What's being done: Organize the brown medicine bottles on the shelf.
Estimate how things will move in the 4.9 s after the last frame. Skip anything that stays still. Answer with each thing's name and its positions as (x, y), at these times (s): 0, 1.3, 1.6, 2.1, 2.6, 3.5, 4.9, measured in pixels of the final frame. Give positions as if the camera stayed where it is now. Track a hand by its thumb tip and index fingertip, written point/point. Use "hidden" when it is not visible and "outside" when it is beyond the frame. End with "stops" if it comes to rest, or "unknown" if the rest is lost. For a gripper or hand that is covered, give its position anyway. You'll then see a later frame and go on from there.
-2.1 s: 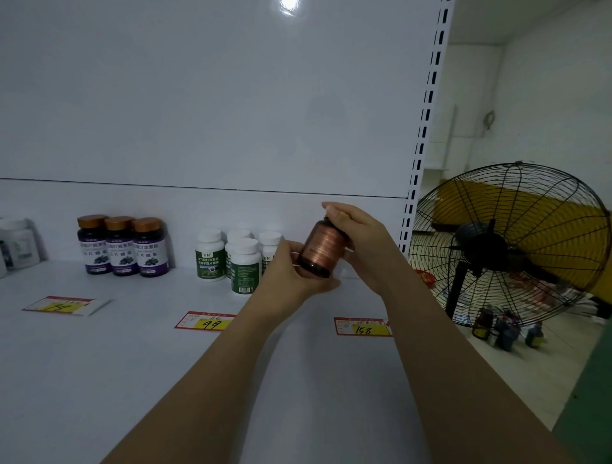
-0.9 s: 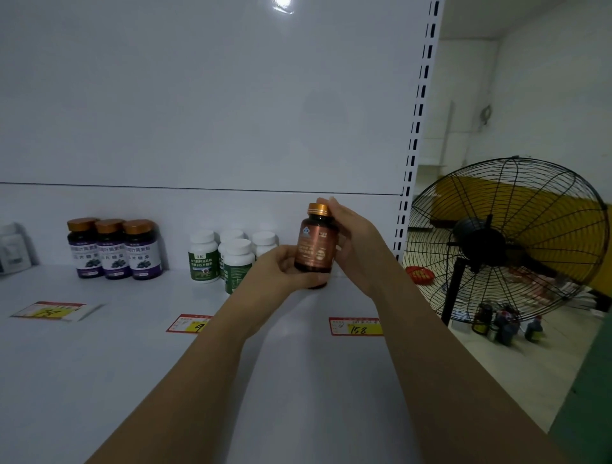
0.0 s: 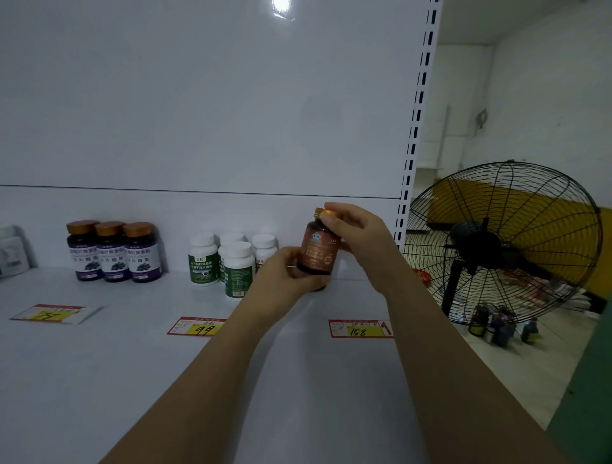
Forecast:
brown medicine bottle with orange cap: (319, 244) (310, 227) (329, 262) (324, 256) (338, 269) stops
brown medicine bottle with orange cap: hidden (305, 259) (305, 259) (305, 259) (305, 259) (291, 264) (315, 232)
left hand: (332, 279)/(315, 254) (317, 253)/(315, 232) (329, 245)/(336, 268) (329, 272)/(326, 260) (318, 308)/(299, 284) (319, 307)/(300, 284) (336, 271)/(325, 250)
right hand: (324, 214)/(323, 204) (311, 209)/(321, 185) (322, 223)/(322, 237) (321, 226)/(328, 219) (335, 249)/(345, 231) (304, 247)/(302, 241) (331, 200)/(324, 197)

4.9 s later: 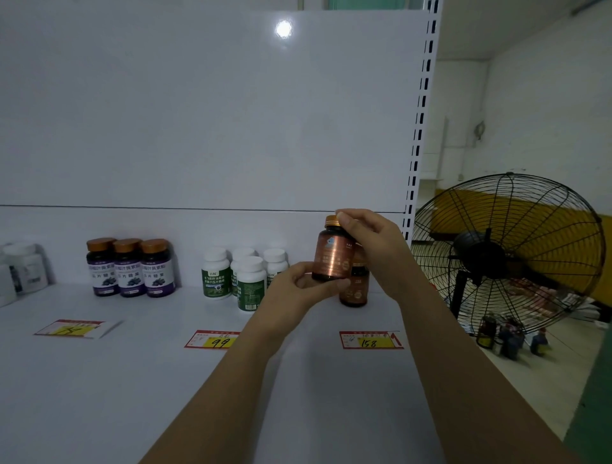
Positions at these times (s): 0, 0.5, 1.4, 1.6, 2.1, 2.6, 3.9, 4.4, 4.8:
brown medicine bottle with orange cap: (333, 250) (329, 249) (331, 248) (327, 250) (326, 252) (307, 246) (321, 251) (321, 266) (321, 247)
left hand: (347, 284)/(335, 264) (345, 287)/(336, 271) (340, 281)/(331, 261) (334, 283)/(315, 257) (338, 281)/(323, 263) (306, 269)/(296, 229) (338, 285)/(322, 261) (340, 302)/(312, 277) (335, 305)/(323, 291)
right hand: (341, 216)/(333, 214) (336, 219)/(327, 214) (337, 220)/(327, 210) (327, 223)/(323, 215) (327, 229)/(324, 217) (304, 273)/(297, 229) (325, 231)/(321, 213) (318, 240)/(322, 228) (319, 224)/(315, 214)

